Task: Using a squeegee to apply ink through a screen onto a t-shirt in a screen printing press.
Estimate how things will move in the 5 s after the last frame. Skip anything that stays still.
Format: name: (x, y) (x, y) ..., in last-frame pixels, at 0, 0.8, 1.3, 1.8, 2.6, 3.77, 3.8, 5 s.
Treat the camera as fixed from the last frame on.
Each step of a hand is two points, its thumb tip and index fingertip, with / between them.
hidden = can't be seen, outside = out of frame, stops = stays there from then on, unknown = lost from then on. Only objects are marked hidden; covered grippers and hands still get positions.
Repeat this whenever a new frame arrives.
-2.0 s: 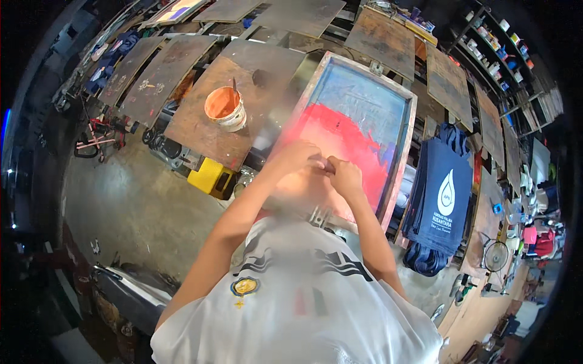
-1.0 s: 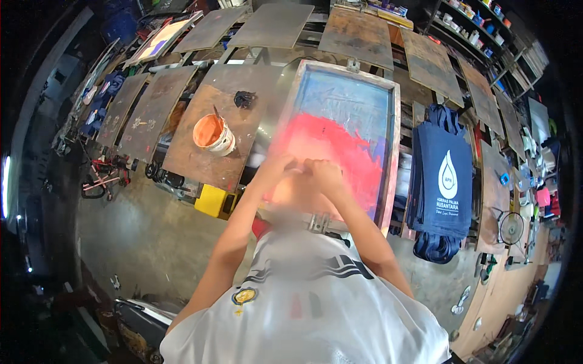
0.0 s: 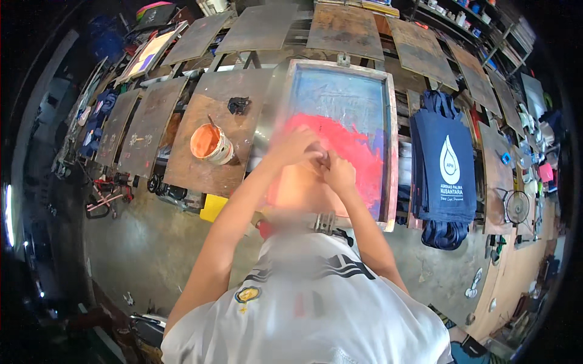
dark wooden squeegee: (320, 154) (294, 158) (321, 148) (289, 160) (286, 161) (306, 155) (306, 156) (292, 162)
left hand: (318, 156)/(315, 143) (291, 163)/(288, 148) (314, 151)/(317, 137) (287, 162)/(281, 149) (284, 165)/(278, 151) (304, 161)/(300, 145) (303, 162)/(298, 146) (292, 166)/(286, 151)
right hand: (322, 166)/(327, 160) (307, 169)/(305, 157) (327, 159)/(334, 150) (301, 170)/(303, 156) (298, 172)/(300, 158) (316, 169)/(318, 153) (315, 169)/(316, 154) (302, 173)/(307, 159)

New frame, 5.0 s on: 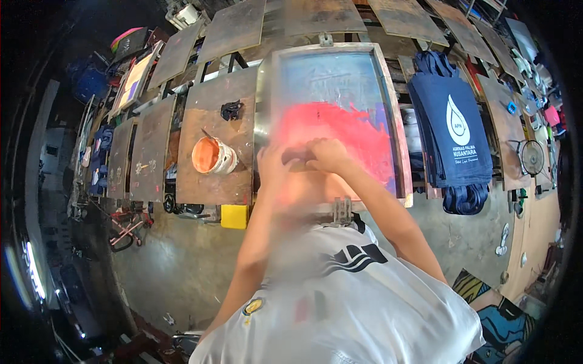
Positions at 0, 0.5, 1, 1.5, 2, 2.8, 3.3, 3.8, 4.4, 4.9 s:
dark wooden squeegee: (297, 157) (298, 155) (300, 151) (293, 160) (304, 165) (302, 151) (303, 144) (306, 162) (335, 135) (304, 149)
left hand: (298, 160)/(289, 146) (299, 159)/(289, 145) (298, 159)/(288, 146) (292, 168)/(281, 160) (302, 177)/(292, 171) (298, 160)/(290, 150) (300, 156)/(291, 146) (296, 171)/(295, 158) (324, 135)/(332, 121) (296, 158)/(292, 142)
right hand: (309, 165)/(311, 149) (310, 164)/(313, 149) (314, 158)/(316, 146) (308, 163)/(308, 155) (317, 163)/(315, 158) (318, 151)/(316, 147) (321, 148)/(319, 145) (324, 172)/(322, 164) (345, 151)/(348, 137) (319, 157)/(314, 142)

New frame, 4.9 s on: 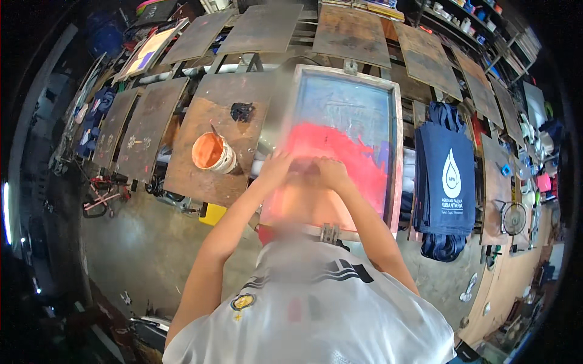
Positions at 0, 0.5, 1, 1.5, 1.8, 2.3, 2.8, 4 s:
dark wooden squeegee: (304, 167) (343, 157) (312, 153) (299, 172) (323, 153) (298, 166) (327, 161) (322, 162)
left hand: (295, 174)/(294, 157) (331, 155)/(340, 140) (304, 159)/(306, 140) (291, 176)/(291, 157) (312, 156)/(316, 137) (291, 170)/(289, 150) (315, 161)/(321, 145) (309, 166)/(310, 149)
right hand: (317, 178)/(316, 162) (350, 173)/(355, 160) (324, 165)/(330, 150) (312, 182)/(315, 164) (333, 165)/(337, 150) (312, 174)/(313, 158) (337, 172)/(342, 159) (333, 170)/(337, 157)

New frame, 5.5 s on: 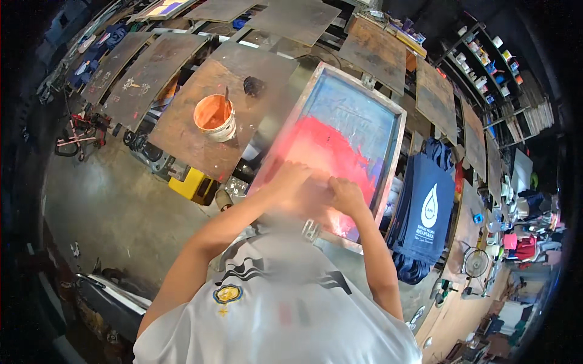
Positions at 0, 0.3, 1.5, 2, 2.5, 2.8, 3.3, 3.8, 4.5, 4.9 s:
dark wooden squeegee: (317, 187) (321, 181) (327, 186) (321, 185) (316, 178) (309, 181) (314, 181) (312, 175) (312, 177) (305, 173)
left hand: (306, 192)/(311, 174) (308, 183)/(314, 166) (314, 187)/(322, 172) (309, 186)/(319, 169) (305, 183)/(312, 165) (299, 187)/(304, 169) (301, 185)/(307, 168) (300, 179)/(305, 161) (299, 182)/(301, 165) (294, 182)/(296, 164)
right hand: (332, 197)/(333, 185) (328, 193)/(335, 181) (333, 203)/(342, 190) (329, 200)/(339, 185) (327, 193)/(331, 179) (321, 197)/(326, 183) (319, 196)/(329, 181) (319, 189)/(329, 175) (319, 189)/(327, 176) (319, 189)/(322, 174)

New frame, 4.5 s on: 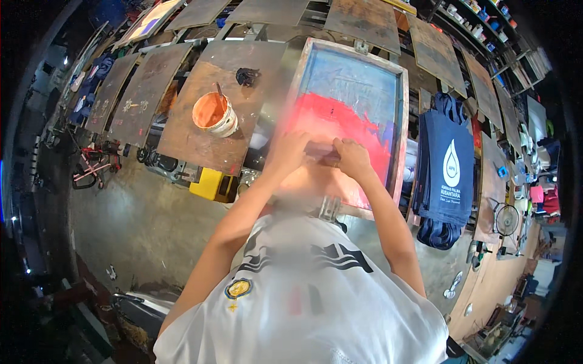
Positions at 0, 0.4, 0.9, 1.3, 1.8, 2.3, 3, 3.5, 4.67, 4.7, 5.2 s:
dark wooden squeegee: (322, 152) (314, 150) (311, 153) (313, 150) (312, 155) (306, 159) (302, 146) (305, 149) (300, 154) (301, 150) (300, 162)
left hand: (309, 159)/(308, 142) (305, 160)/(302, 142) (301, 160)/(299, 142) (304, 159)/(301, 140) (304, 162)/(302, 144) (296, 163)/(294, 145) (294, 154)/(292, 137) (295, 155)/(294, 136) (296, 162)/(293, 144) (298, 158)/(295, 140) (292, 170)/(291, 149)
right hand: (331, 163)/(337, 149) (332, 163)/(332, 147) (329, 161)/(329, 147) (326, 163)/(331, 147) (331, 164)/(331, 150) (324, 165)/(325, 151) (321, 156)/(320, 144) (323, 156)/(323, 144) (318, 166)/(318, 153) (319, 163)/(319, 150) (322, 169)/(320, 157)

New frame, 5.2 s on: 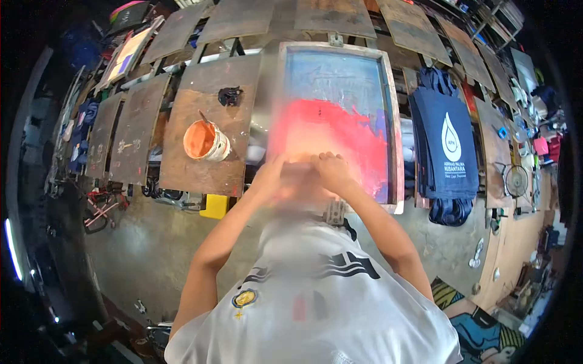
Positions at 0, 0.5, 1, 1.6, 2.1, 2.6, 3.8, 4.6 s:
dark wooden squeegee: (298, 171) (306, 156) (301, 173) (300, 159) (299, 163) (297, 190) (303, 143) (324, 136)
left hand: (292, 180)/(286, 161) (294, 159)/(292, 141) (286, 174)/(287, 161) (283, 165)/(282, 152) (288, 168)/(283, 155) (278, 188)/(279, 178) (296, 154)/(294, 131) (307, 142)/(319, 121)
right hand: (321, 174)/(316, 162) (317, 169)/(322, 153) (323, 174)/(323, 167) (320, 158)/(318, 155) (321, 165)/(319, 163) (315, 188)/(316, 184) (313, 153)/(320, 141) (329, 153)/(338, 141)

